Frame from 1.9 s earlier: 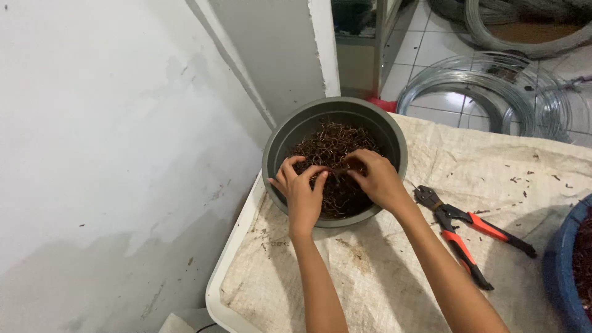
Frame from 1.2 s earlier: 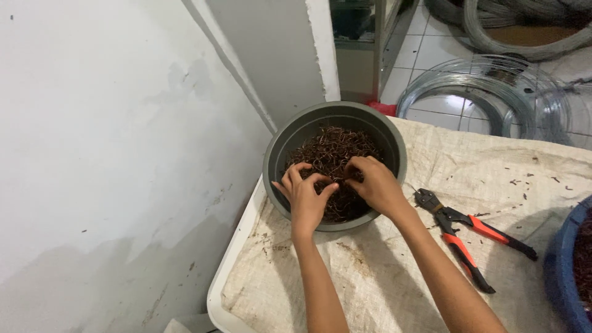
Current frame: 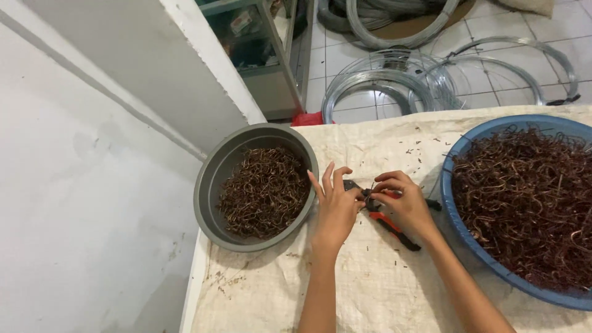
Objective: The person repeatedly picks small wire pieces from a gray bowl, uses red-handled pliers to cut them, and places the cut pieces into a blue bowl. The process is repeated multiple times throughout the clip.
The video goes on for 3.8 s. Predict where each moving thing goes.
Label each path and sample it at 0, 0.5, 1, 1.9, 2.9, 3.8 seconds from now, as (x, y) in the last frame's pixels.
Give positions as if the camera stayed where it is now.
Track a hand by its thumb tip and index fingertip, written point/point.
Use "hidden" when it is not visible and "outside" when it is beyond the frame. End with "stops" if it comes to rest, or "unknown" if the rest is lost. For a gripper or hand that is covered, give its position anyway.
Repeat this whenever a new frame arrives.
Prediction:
small twisted copper wire piece: (368, 194) (361, 188) (365, 189) (363, 193) (357, 190) (343, 176)
left hand: (365, 207)/(360, 201) (358, 201)/(351, 197) (368, 197)/(358, 189) (361, 199)/(358, 194) (360, 198)/(352, 194) (341, 177)/(338, 180)
right hand: (370, 196)/(373, 193) (365, 189)/(366, 187) (371, 188)/(370, 183) (369, 201)/(367, 192) (378, 238)/(390, 190) (393, 222)/(394, 209)

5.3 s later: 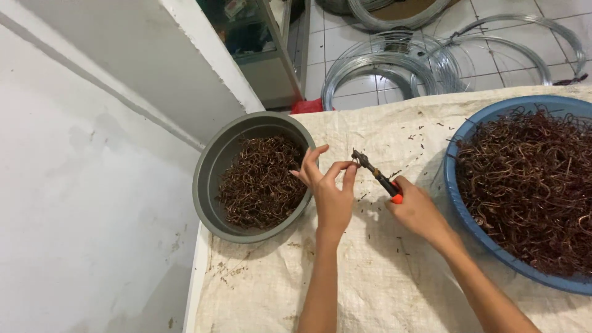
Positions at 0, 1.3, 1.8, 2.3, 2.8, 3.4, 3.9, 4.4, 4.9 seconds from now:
right hand: (390, 205)/(389, 191) (386, 207)/(383, 203) (378, 203)/(379, 187) (375, 207)/(381, 198) (378, 205)/(380, 196) (381, 206)/(376, 193) (385, 209)/(381, 203) stops

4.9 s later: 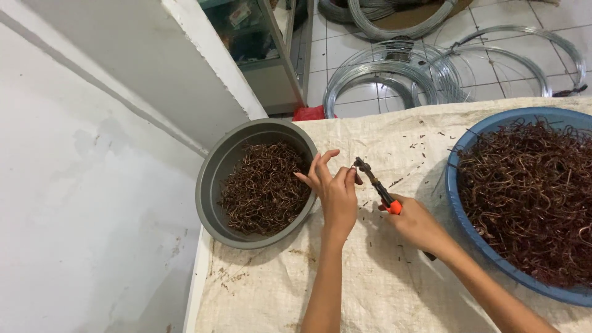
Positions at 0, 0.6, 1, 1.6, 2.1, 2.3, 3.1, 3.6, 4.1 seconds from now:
red-and-black handled cutting pliers: (388, 200) (387, 200) (382, 199) (383, 201) (395, 202) (395, 198) (392, 214) (389, 214) (374, 210)
left hand: (355, 167)/(354, 184) (356, 167)/(356, 183) (354, 168)/(353, 182) (357, 169)/(353, 179) (360, 179)/(353, 184) (352, 181)/(346, 186) (533, 198)/(508, 178) (330, 176)/(320, 164) (259, 208)/(253, 205)
right hand: (390, 219)/(384, 215) (391, 218)/(383, 211) (383, 216)/(379, 205) (380, 218)/(380, 210) (390, 212)/(393, 206) (391, 218)/(396, 208) (390, 214)/(392, 195) (354, 209)/(353, 195) (285, 192)/(283, 184)

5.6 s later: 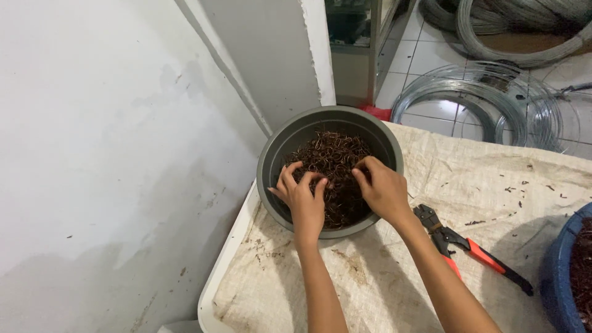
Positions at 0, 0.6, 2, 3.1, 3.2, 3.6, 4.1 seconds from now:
small looped copper wire piece: hidden hidden (349, 177) (468, 220) (467, 220) (473, 212) (476, 205)
left hand: (325, 177)/(322, 180) (324, 174)/(322, 175) (351, 183)/(340, 177) (472, 223)/(457, 221) (471, 223)/(458, 223) (471, 226)/(464, 219) (466, 219)/(459, 215)
right hand: (353, 169)/(357, 170) (356, 172)/(355, 169) (356, 174)/(358, 171) (465, 226)/(460, 222) (464, 223)/(457, 223) (481, 203)/(469, 207) (504, 209)/(475, 209)

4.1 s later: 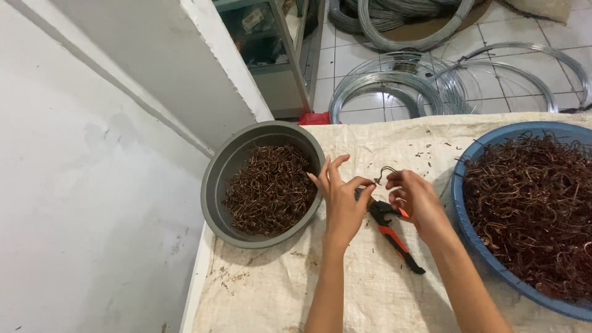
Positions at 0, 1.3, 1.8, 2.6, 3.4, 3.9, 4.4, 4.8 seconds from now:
red-and-black handled cutting pliers: (392, 220) (392, 220) (392, 220) (392, 220) (394, 217) (402, 198) (397, 203) (394, 205)
small looped copper wire piece: (383, 175) (367, 193) (380, 185) (369, 176) (363, 178) (353, 168) (357, 177) (355, 173)
left hand: (377, 189)/(371, 187) (369, 193)/(359, 192) (377, 197)/(371, 191) (366, 183)/(360, 181) (361, 186)/(355, 183) (354, 179)/(346, 177) stops
right hand: (403, 171)/(386, 179) (364, 205)/(366, 199) (376, 190)/(375, 188) (435, 174)/(384, 159) (398, 224)/(407, 214) (400, 220)/(404, 209) (399, 222)/(402, 202) (396, 228)/(396, 205)

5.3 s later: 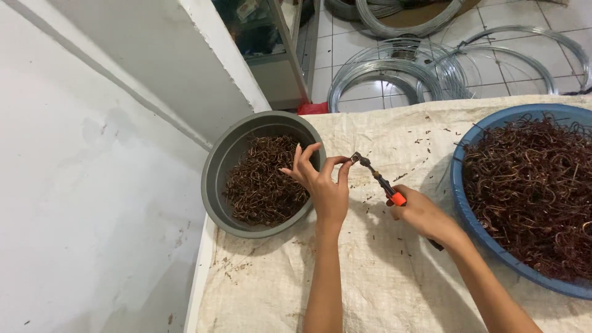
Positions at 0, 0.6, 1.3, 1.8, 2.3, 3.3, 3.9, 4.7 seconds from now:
right hand: (393, 216)/(389, 197) (388, 213)/(387, 197) (389, 212)/(387, 197) (389, 213)/(387, 195) (388, 210)/(387, 195) (383, 211)/(384, 196) stops

